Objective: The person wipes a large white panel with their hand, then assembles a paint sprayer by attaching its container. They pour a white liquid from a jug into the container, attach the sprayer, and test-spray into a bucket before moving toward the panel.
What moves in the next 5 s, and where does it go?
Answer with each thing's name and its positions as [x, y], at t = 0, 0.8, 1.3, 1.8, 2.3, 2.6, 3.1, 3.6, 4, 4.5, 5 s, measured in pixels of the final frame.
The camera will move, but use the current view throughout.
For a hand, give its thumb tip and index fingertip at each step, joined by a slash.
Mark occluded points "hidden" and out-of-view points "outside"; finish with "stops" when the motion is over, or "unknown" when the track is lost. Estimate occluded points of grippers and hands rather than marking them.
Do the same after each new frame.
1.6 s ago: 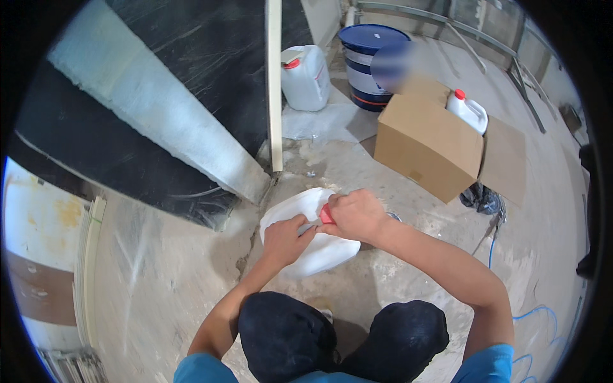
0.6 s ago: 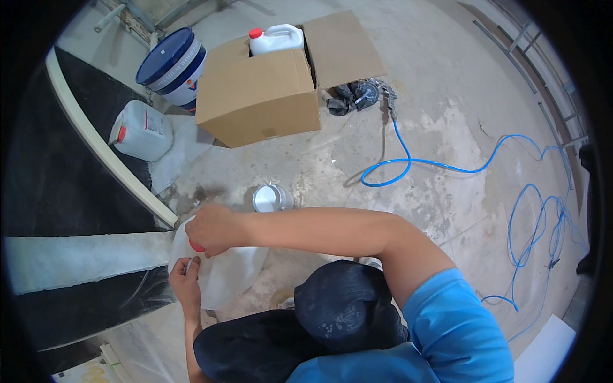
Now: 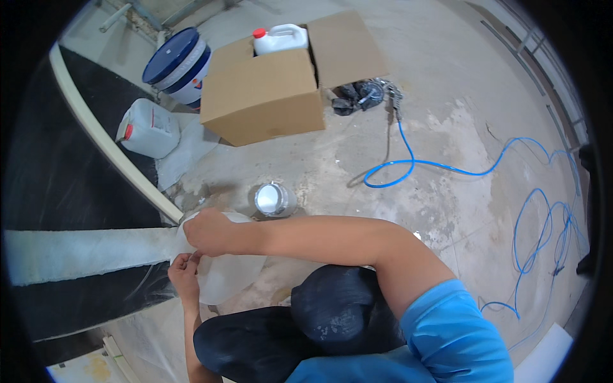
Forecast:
large white jug: [224, 265] [182, 195] [184, 191] [184, 191] [184, 191] [184, 191] [184, 191] [184, 191] [184, 191] [184, 191] hidden
red screw cap: [196, 252] [153, 162] [153, 162] [153, 162] [153, 162] [153, 162] [153, 162] [153, 162] [153, 162] [153, 162] hidden
metal paint cup: [271, 199] [271, 199] [274, 203] [274, 197] [256, 121] [319, 129] [329, 148] [331, 157] [331, 157] hidden hidden
metal spray gun with blue hose: [392, 94] [398, 95] [407, 95] [478, 120] [547, 181] [531, 289] [512, 317] hidden hidden hidden hidden
left hand: [195, 254]/[196, 260] [153, 190]/[150, 192] [288, 229]/[260, 203] [292, 221]/[263, 197] [294, 184]/[243, 142] [338, 176]/[296, 143] [343, 181]/[310, 156] [268, 293]/[261, 282] [231, 186]/[230, 193] [395, 28]/[394, 41] outside
right hand: [202, 251]/[202, 236] [397, 106]/[402, 113] [407, 106]/[411, 112] [488, 141]/[489, 159] [559, 207]/[554, 212] [533, 310]/[528, 311] [514, 341]/[515, 334] unknown

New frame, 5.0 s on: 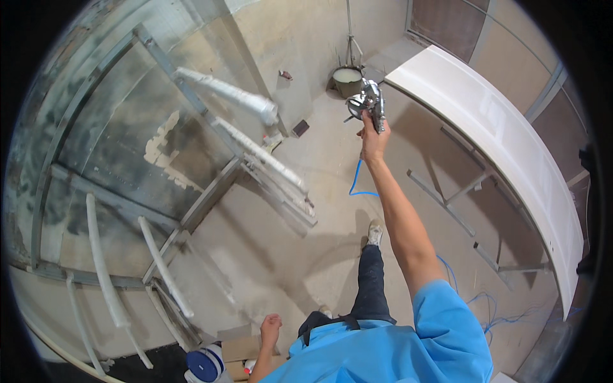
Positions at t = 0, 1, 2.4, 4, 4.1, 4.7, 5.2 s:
metal spray gun with blue hose: [369, 103] [354, 49] [337, 79] [354, 77] stops
left hand: [281, 318]/[280, 316] [335, 87]/[333, 88] [335, 77]/[334, 79] [361, 110]/[362, 111] [361, 109]/[362, 111] [360, 106]/[361, 105] [358, 104]/[359, 103]
right hand: [365, 112]/[366, 114] [351, 51]/[353, 53] [351, 93]/[352, 95] [353, 79]/[355, 80] stops

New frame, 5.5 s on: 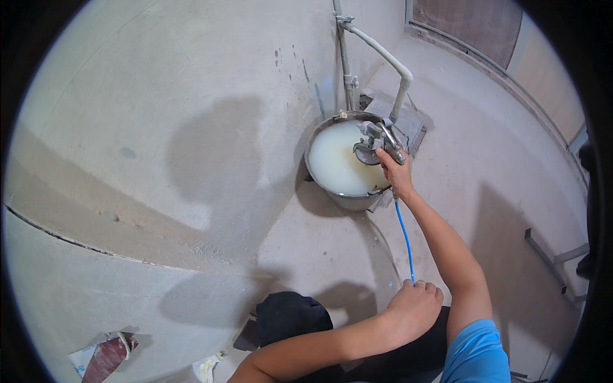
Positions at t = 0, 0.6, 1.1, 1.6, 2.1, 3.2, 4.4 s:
metal spray gun with blue hose: [378, 144] [369, 148] [380, 142] [378, 141] [384, 140] [385, 139] [390, 135]
right hand: [378, 148]/[382, 158] [372, 154]/[376, 162] [378, 147]/[383, 159] [378, 147]/[383, 160] [383, 146]/[387, 158] [381, 144]/[384, 153] [388, 141]/[391, 151]

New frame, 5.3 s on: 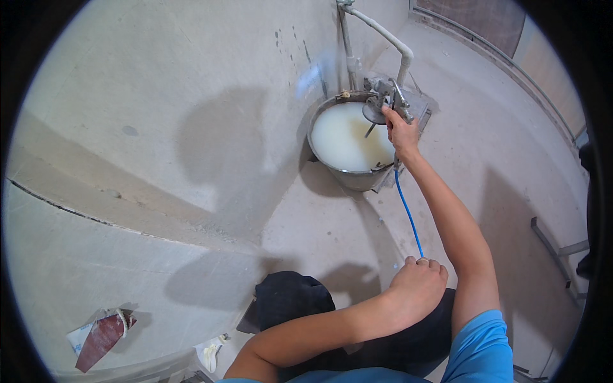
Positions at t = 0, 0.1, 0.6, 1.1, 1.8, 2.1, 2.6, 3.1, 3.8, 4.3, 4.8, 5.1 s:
metal spray gun with blue hose: [386, 101] [383, 101] [378, 105] [359, 115] [347, 120] [366, 121] [372, 114] [370, 115] [390, 105] [383, 104] [390, 102] [396, 106]
left hand: [432, 286]/[430, 273] [433, 286]/[432, 273] [429, 285]/[428, 274] [430, 283]/[430, 272] [434, 287]/[433, 275] [442, 296]/[437, 279] [441, 294]/[436, 279] stops
right hand: [384, 108]/[390, 121] [382, 109]/[388, 123] [377, 108]/[384, 123] [359, 120]/[368, 132] [345, 129]/[350, 136] [363, 128]/[372, 138] [372, 119]/[387, 133] [369, 123]/[374, 130] [389, 114]/[394, 124] [386, 113]/[393, 127] [388, 110]/[395, 122] [393, 114]/[399, 124]

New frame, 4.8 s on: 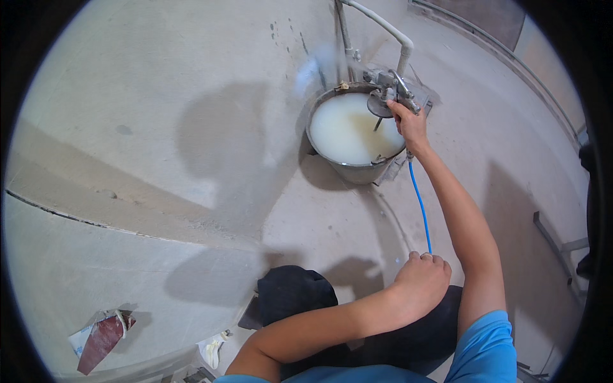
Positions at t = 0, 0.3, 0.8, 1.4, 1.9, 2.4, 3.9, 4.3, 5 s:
metal spray gun with blue hose: [391, 93] [397, 97] [382, 96] [378, 96] [385, 96] [388, 99] [536, 119] hidden hidden
left hand: [437, 284]/[433, 270] [440, 287]/[435, 271] [433, 279]/[432, 268] [432, 278]/[432, 268] [431, 278]/[432, 268] [433, 278]/[432, 268] [298, 312]/[304, 315] [303, 376]/[309, 370] [220, 344]/[230, 344]
right hand: [388, 101]/[396, 114] [394, 106]/[400, 116] [382, 106]/[387, 116] [378, 104]/[385, 116] [384, 101]/[392, 116] [385, 102]/[394, 119] [536, 124]/[535, 136] unknown

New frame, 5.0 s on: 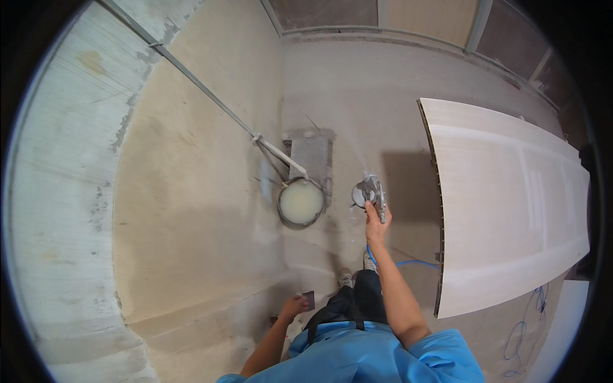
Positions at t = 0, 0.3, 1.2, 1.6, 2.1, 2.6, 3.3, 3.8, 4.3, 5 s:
metal spray gun with blue hose: [371, 194] [369, 194] [374, 189] [376, 189] [378, 192] [388, 220] [407, 308] outside outside outside
left hand: [305, 297]/[307, 299] [302, 298]/[304, 300] [303, 304]/[306, 306] [302, 302]/[305, 304] [303, 301]/[306, 303] [306, 304]/[308, 306] [317, 291]/[316, 291] [402, 315]/[399, 313] [477, 317]/[473, 315] [516, 343]/[513, 340]
right hand: [368, 202]/[370, 208] [367, 202]/[369, 209] [372, 198]/[374, 204] [373, 199]/[376, 202] [375, 201]/[377, 206] [384, 232]/[387, 234] [403, 322]/[407, 308] outside outside outside

